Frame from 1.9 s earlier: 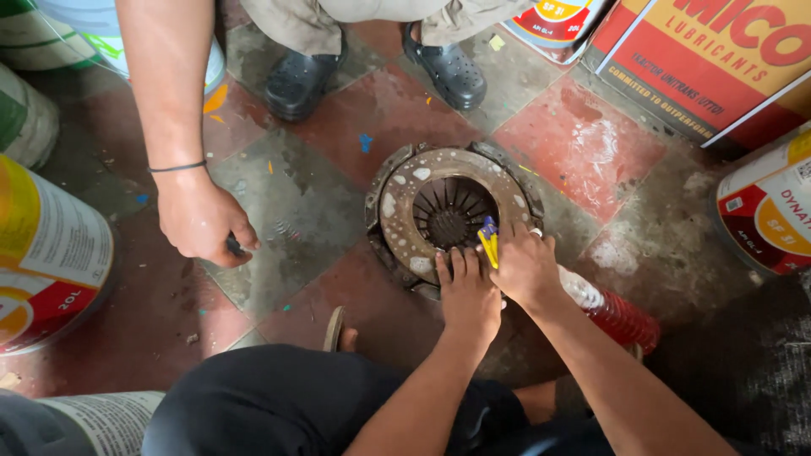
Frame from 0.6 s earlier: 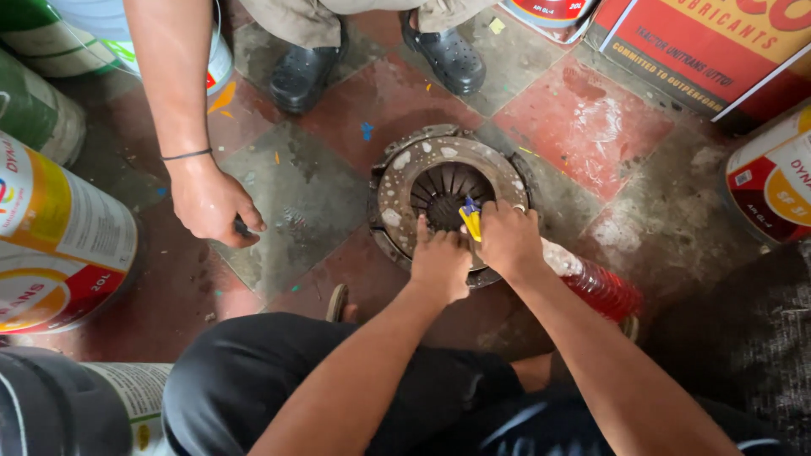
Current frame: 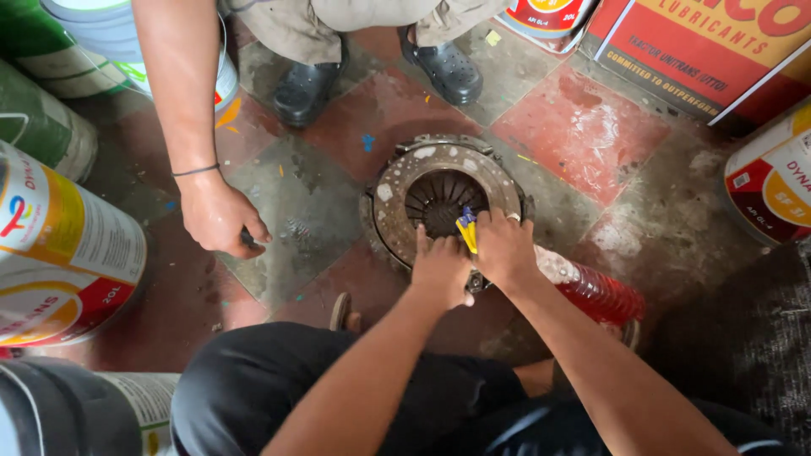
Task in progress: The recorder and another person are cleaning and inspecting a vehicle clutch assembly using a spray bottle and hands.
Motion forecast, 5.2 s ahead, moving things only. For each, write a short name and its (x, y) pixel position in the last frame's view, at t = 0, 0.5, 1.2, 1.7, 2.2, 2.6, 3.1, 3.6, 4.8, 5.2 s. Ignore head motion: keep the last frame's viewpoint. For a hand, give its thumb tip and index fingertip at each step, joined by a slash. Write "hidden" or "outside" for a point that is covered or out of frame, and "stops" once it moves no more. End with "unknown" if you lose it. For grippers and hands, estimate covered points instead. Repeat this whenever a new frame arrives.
round metal clutch pressure plate: (446, 210) (443, 210) (439, 207) (435, 211) (430, 208) (436, 209) (435, 211) (457, 231) (191, 259) (347, 212)
spray bottle of red liquid with yellow and blue trigger: (560, 271) (558, 270) (561, 270) (560, 271) (560, 270) (561, 273) (646, 229) (654, 232) (601, 220) (601, 220)
left hand: (465, 310)/(460, 257) (449, 270)/(452, 244) (409, 265)/(422, 245) (472, 302)/(461, 247) (421, 283)/(433, 236) (471, 299)/(461, 249) (476, 289)/(467, 246) (523, 297)/(498, 241) (211, 291)/(197, 282) (391, 262)/(379, 239)
right hand: (473, 254)/(484, 227) (474, 247)/(484, 228) (482, 245)/(484, 224) (473, 248)/(486, 224) (481, 252)/(486, 221) (475, 253)/(482, 227) (683, 162)/(697, 161) (664, 200)/(704, 179) (560, 431)/(567, 401) unknown

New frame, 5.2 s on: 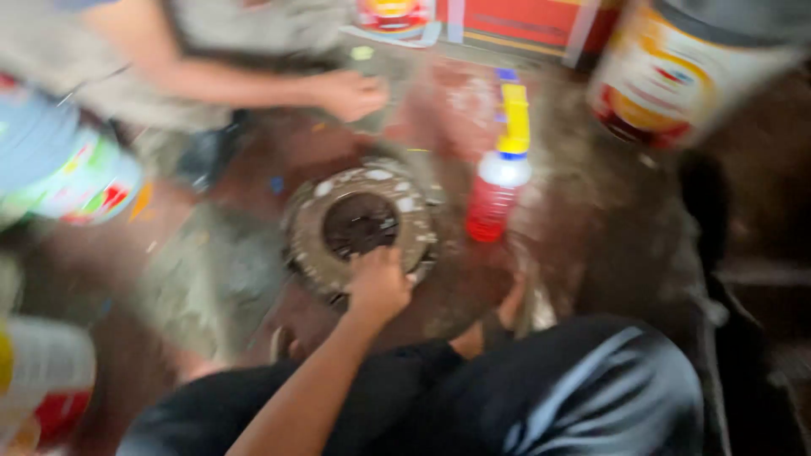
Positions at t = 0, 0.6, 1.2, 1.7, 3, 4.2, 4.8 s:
round metal clutch pressure plate: (360, 228) (416, 230) (445, 238) (446, 243) (445, 241) (443, 234) (432, 237)
small scrap of sandpaper: hidden hidden hidden hidden hidden (509, 252) (491, 228)
left hand: (407, 275)/(393, 253) (445, 297)/(439, 258) (477, 311)/(469, 263) (485, 292)/(475, 270) (496, 281)/(474, 253) (456, 230)/(433, 192) (370, 264)/(357, 244)

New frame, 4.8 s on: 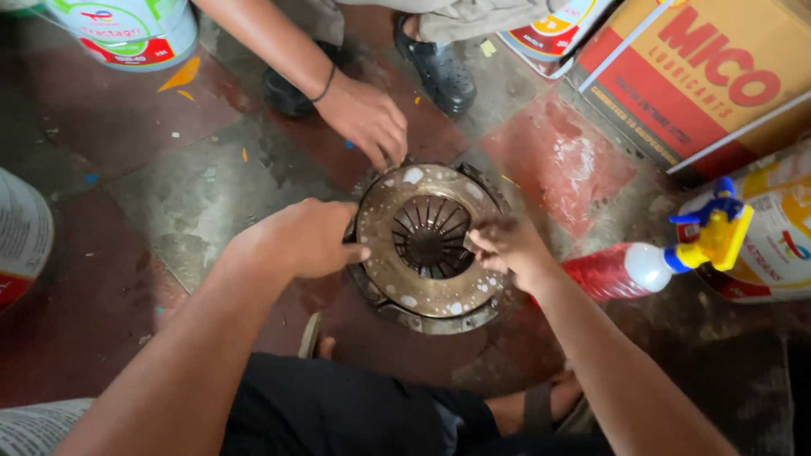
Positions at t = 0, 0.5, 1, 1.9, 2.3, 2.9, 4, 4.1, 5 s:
small scrap of sandpaper: (474, 241) (482, 278) (474, 291) (479, 288) hidden hidden hidden hidden hidden
left hand: (358, 263)/(340, 236) (369, 256)/(352, 235) (412, 294)/(411, 272) (417, 313)/(431, 284) (410, 313)/(426, 292) (408, 306)/(425, 295) (410, 313)/(432, 291) (410, 311)/(431, 293) (410, 337)/(443, 277)
right hand: (476, 237)/(479, 230) (476, 284)/(478, 282) (475, 288)/(482, 285) (492, 314)/(474, 284) (490, 310)/(470, 290) (491, 301)/(480, 286) (518, 290)/(501, 269) (495, 306)/(478, 292) (506, 321)/(481, 298)

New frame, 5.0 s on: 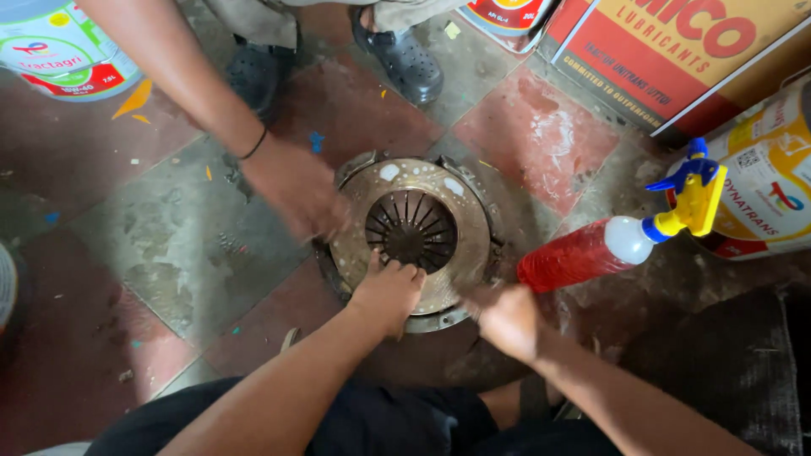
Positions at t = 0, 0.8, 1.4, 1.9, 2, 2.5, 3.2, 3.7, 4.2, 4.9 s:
small scrap of sandpaper: hidden (469, 257) (465, 259) (467, 260) (468, 260) (470, 261) (456, 299) (465, 276) (473, 252) hidden
left hand: (390, 338)/(417, 274) (381, 335)/(415, 275) (376, 335)/(413, 272) (398, 352)/(411, 275) (397, 345)/(409, 278) (392, 337)/(410, 277) (391, 336)/(411, 275) (389, 336)/(409, 276) (378, 335)/(408, 275) (371, 331)/(406, 273)
right hand: (488, 309)/(459, 289) (481, 284)/(458, 264) (471, 289)/(460, 279) (475, 302)/(449, 281) (468, 293)/(450, 276) (486, 294)/(468, 281) (481, 302)/(456, 289) (482, 307)/(456, 270) (479, 284)/(462, 258) (458, 303)/(444, 285)

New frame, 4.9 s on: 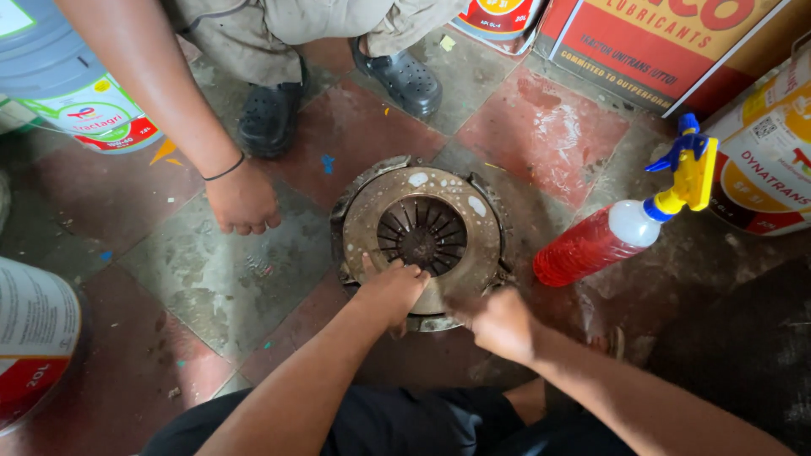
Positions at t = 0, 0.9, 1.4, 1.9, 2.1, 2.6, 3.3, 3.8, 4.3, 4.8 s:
small scrap of sandpaper: hidden (453, 301) hidden hidden hidden hidden (488, 274) (497, 272) hidden hidden
left hand: (391, 336)/(422, 279) (439, 349)/(431, 278) (434, 344)/(432, 278) (429, 345)/(433, 277) (419, 345)/(435, 276) (408, 347)/(437, 278) (419, 343)/(441, 277) (429, 334)/(444, 271) stops
right hand: (476, 306)/(461, 289) (487, 315)/(458, 295) (489, 307)/(464, 286) (494, 321)/(500, 323) (488, 297)/(478, 300) (492, 313)/(476, 282) (503, 295)/(482, 271) (505, 285)/(492, 266) (507, 310)/(495, 291) (496, 324)/(470, 295)

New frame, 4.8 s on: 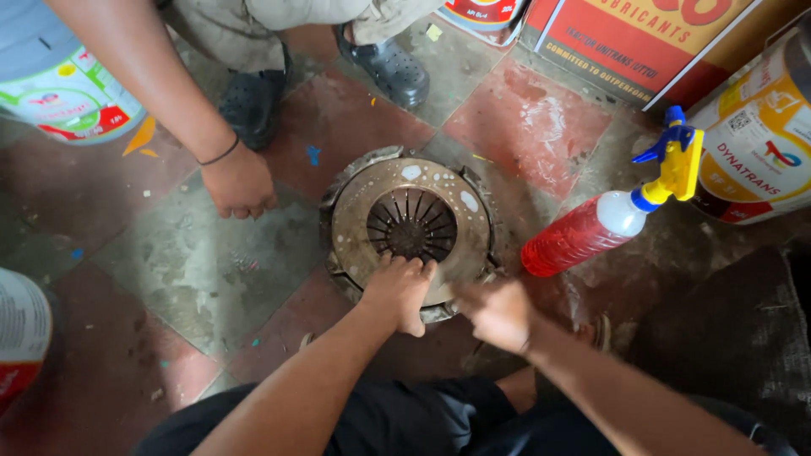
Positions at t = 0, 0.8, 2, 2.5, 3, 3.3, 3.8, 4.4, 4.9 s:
small scrap of sandpaper: hidden (441, 293) (465, 266) (461, 275) (447, 284) hidden hidden hidden hidden
left hand: (411, 329)/(429, 260) (410, 335)/(425, 265) (414, 338)/(422, 275) stops
right hand: (480, 314)/(454, 285) (474, 315)/(470, 305) (462, 272)/(461, 266) (458, 273)/(460, 265) (449, 282)/(452, 277) (461, 280)/(463, 273) (473, 263)/(482, 265) (472, 258)/(478, 257) (458, 268)/(459, 264)

